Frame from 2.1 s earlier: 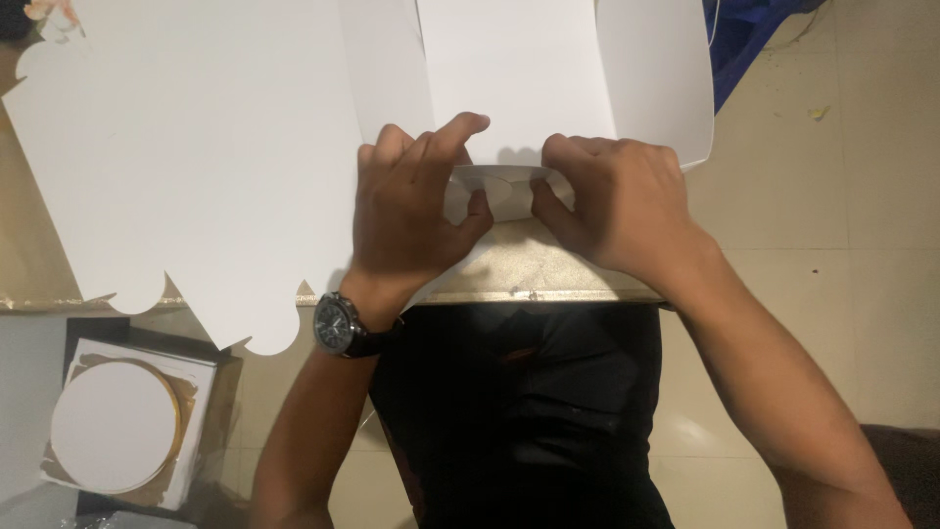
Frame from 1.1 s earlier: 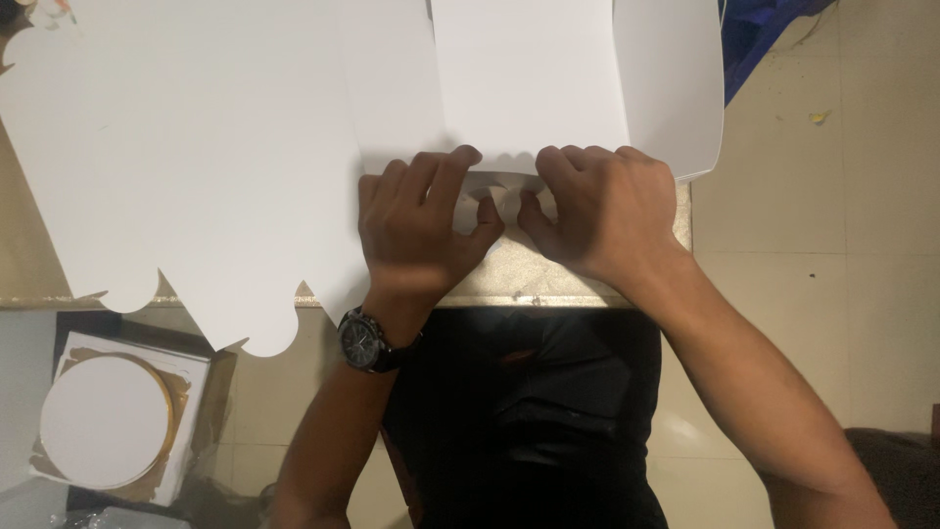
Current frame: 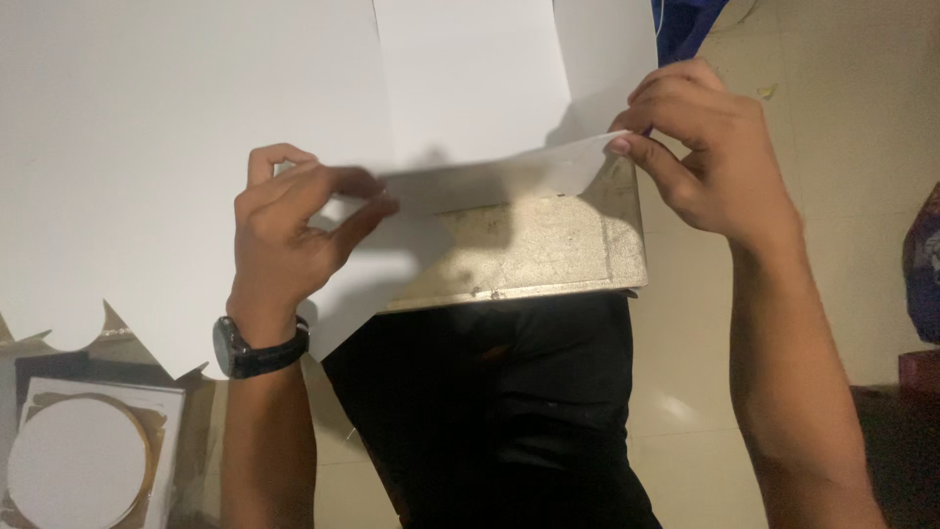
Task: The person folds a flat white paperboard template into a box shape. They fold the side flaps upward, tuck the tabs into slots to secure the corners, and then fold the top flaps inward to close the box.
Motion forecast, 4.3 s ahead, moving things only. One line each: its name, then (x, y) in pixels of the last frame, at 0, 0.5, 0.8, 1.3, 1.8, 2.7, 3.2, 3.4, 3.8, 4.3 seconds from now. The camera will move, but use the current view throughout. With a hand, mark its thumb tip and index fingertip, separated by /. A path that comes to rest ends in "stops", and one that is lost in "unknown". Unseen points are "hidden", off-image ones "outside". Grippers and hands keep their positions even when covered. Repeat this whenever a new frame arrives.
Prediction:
white paperboard box: (473, 96) (471, 76) (471, 82) (445, 49) (469, 2) (417, 206) (370, 125) (351, 85) (379, 105) (381, 98)
left hand: (397, 199)/(377, 189) (431, 174)/(423, 176) (452, 184)/(432, 184) (465, 120)/(456, 105) (475, 5)/outside (257, 350)/(293, 250) (432, 188)/(423, 183) (407, 148)/(395, 129) (393, 211)/(383, 210) (401, 244)/(354, 213)
right hand: (607, 144)/(624, 143) (552, 166)/(562, 165) (543, 184)/(544, 175) (566, 142)/(591, 62) (646, 133)/(668, 17) (577, 166)/(573, 111) (544, 222)/(520, 176) (526, 185)/(517, 167) (541, 145)/(508, 143) (382, 194)/(396, 171)

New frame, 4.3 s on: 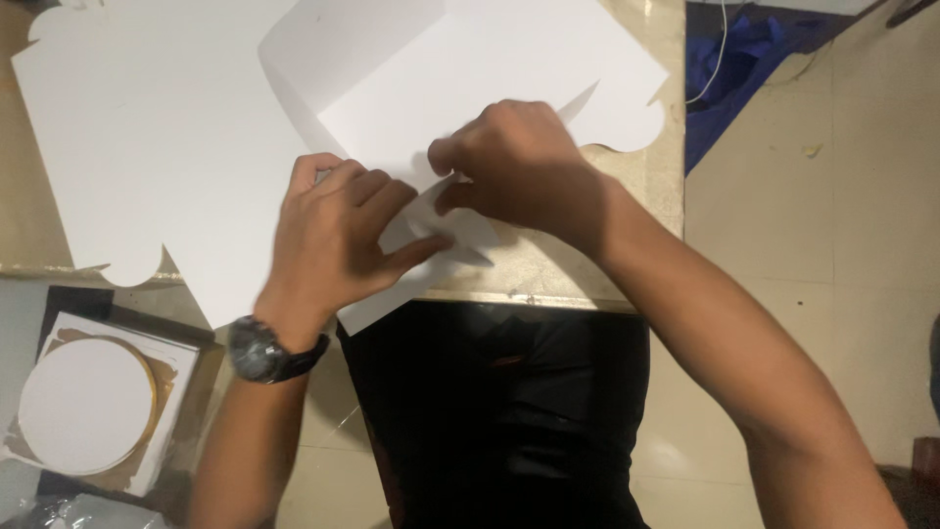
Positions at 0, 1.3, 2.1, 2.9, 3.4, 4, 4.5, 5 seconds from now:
white paperboard box: (448, 103) (510, 78) (531, 81) (525, 116) (531, 150) (534, 140) (538, 139) (545, 138)
left hand: (444, 242)/(404, 207) (456, 126)/(415, 93) (489, 158)/(441, 147) (425, 182)/(434, 145) (440, 223)/(448, 187) (458, 233)/(437, 189) (489, 276)/(444, 228) (504, 276)/(451, 231)
right hand: (432, 193)/(449, 173) (534, 129)/(522, 79) (557, 134)/(552, 122) (500, 196)/(493, 180) (474, 255)/(487, 245) (539, 227)/(539, 210) (561, 231)/(586, 233) (554, 237)/(575, 241)

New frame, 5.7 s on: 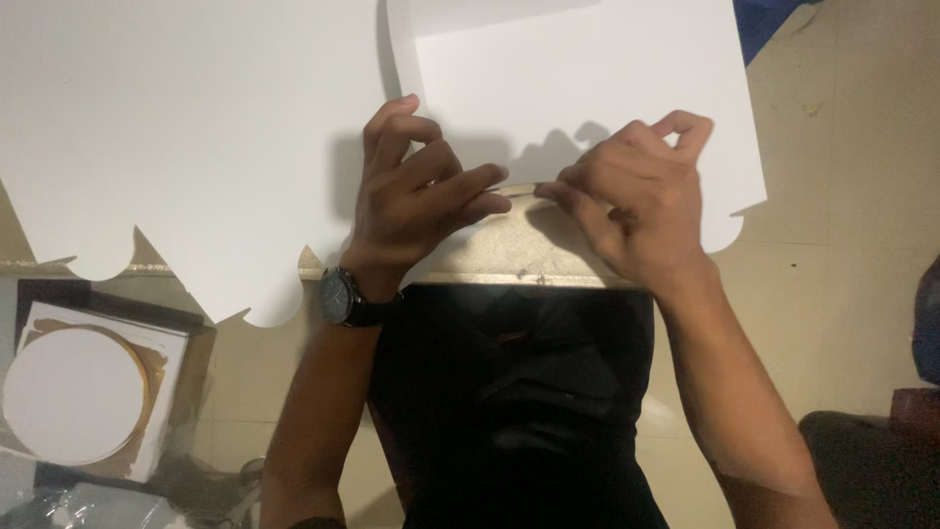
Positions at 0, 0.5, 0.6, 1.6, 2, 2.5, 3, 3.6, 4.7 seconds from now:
white paperboard box: (536, 91) (527, 96) (523, 95) (522, 87) (515, 89) (486, 149) (485, 148) (470, 96) (474, 85)
left hand: (511, 212)/(498, 176) (492, 204)/(496, 145) (494, 193)/(492, 149) (507, 207)/(460, 197) (484, 221)/(472, 209) (394, 247)/(396, 244) (417, 254)/(396, 238) (475, 193)/(425, 199) (472, 178)/(467, 181)
right hand: (542, 190)/(561, 197) (523, 210)/(549, 213) (522, 207)/(551, 215) (549, 186)/(570, 189) (621, 175)/(642, 163) (721, 183)/(725, 150) (641, 273)/(622, 237) (578, 219)/(598, 192) (550, 174)/(603, 179)

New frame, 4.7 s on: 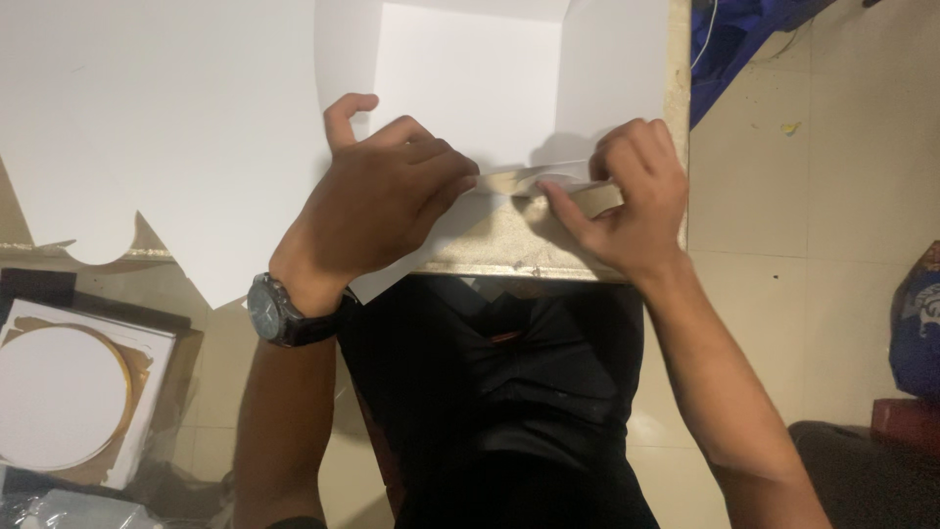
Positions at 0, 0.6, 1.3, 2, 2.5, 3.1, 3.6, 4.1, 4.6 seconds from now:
white paperboard box: (473, 88) (458, 85) (460, 86) (466, 83) (469, 88) (447, 63) (439, 53) (424, 46) (421, 36)
left hand: (470, 181)/(465, 184) (473, 172)/(479, 168) (469, 194)/(488, 173) (491, 177)/(489, 173) (490, 190)/(491, 178) (481, 172)/(479, 164) (464, 179)/(483, 162) (462, 169)/(494, 144) (469, 166)/(497, 141)
right hand: (547, 178)/(600, 183) (548, 178)/(565, 142) (509, 202)/(553, 144) (543, 158)/(593, 149) (597, 147)/(614, 136) (538, 156)/(568, 128) (546, 143)/(566, 127) (535, 146)/(552, 127) (520, 152)/(544, 129)

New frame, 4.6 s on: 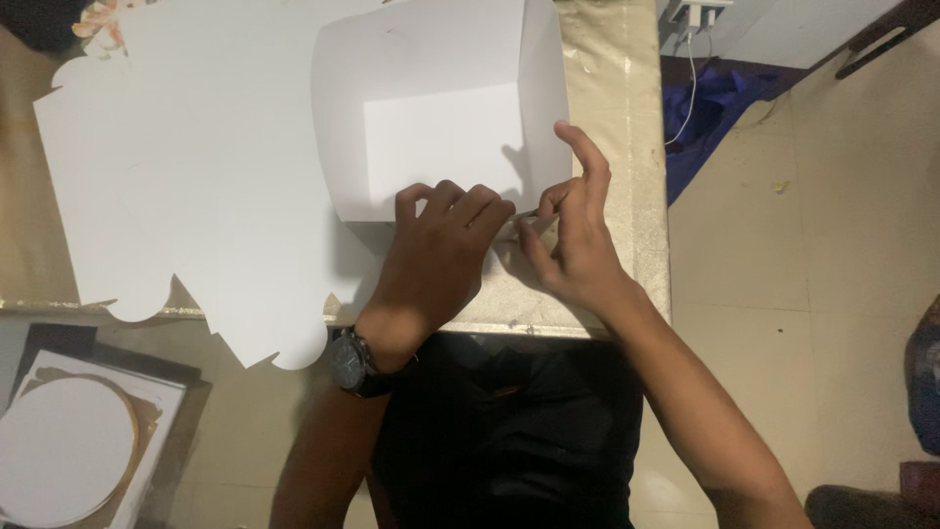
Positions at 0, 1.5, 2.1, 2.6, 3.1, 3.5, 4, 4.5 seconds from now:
white paperboard box: (444, 129) (427, 129) (421, 129) (437, 126) (446, 139) (487, 136) (521, 172) (544, 212)
left hand: (482, 233)/(506, 212) (467, 203)/(451, 213) (486, 195)/(475, 206) (491, 211)/(488, 215) (490, 239)/(489, 219) (463, 229)/(459, 176) (507, 312)/(504, 305) (526, 192)/(518, 147)
right hand: (526, 220)/(547, 203) (521, 216)/(541, 157) (511, 202)/(544, 141) (515, 214)/(548, 176) (529, 237)/(548, 180) (584, 216)/(594, 202) (639, 138)/(662, 87) (563, 105)/(575, 34)

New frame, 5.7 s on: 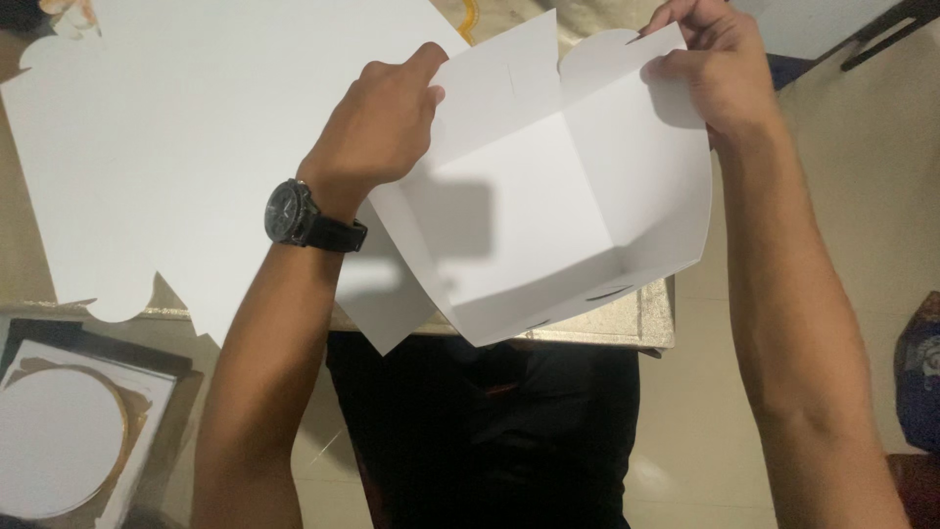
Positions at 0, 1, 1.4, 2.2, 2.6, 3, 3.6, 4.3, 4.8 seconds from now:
white paperboard box: (536, 191) (536, 229) (548, 233) (565, 391) (588, 382) (594, 385) (603, 340) (533, 263) (525, 264)
left hand: (434, 89)/(439, 69) (498, 113)/(486, 92) (496, 99)/(484, 54) (525, 393)/(512, 407) (539, 361)/(524, 367) (552, 391)/(541, 394) (558, 203)/(565, 191) (473, 133)/(484, 128) (478, 132)/(477, 128)
right hand: (653, 68)/(652, 40) (598, 91)/(634, 73) (625, 97)/(666, 81) (798, 387)/(773, 356) (798, 385)/(773, 352) (815, 406)/(786, 372) (768, 238)/(747, 213) (597, 98)/(594, 89) (548, 115)/(584, 34)

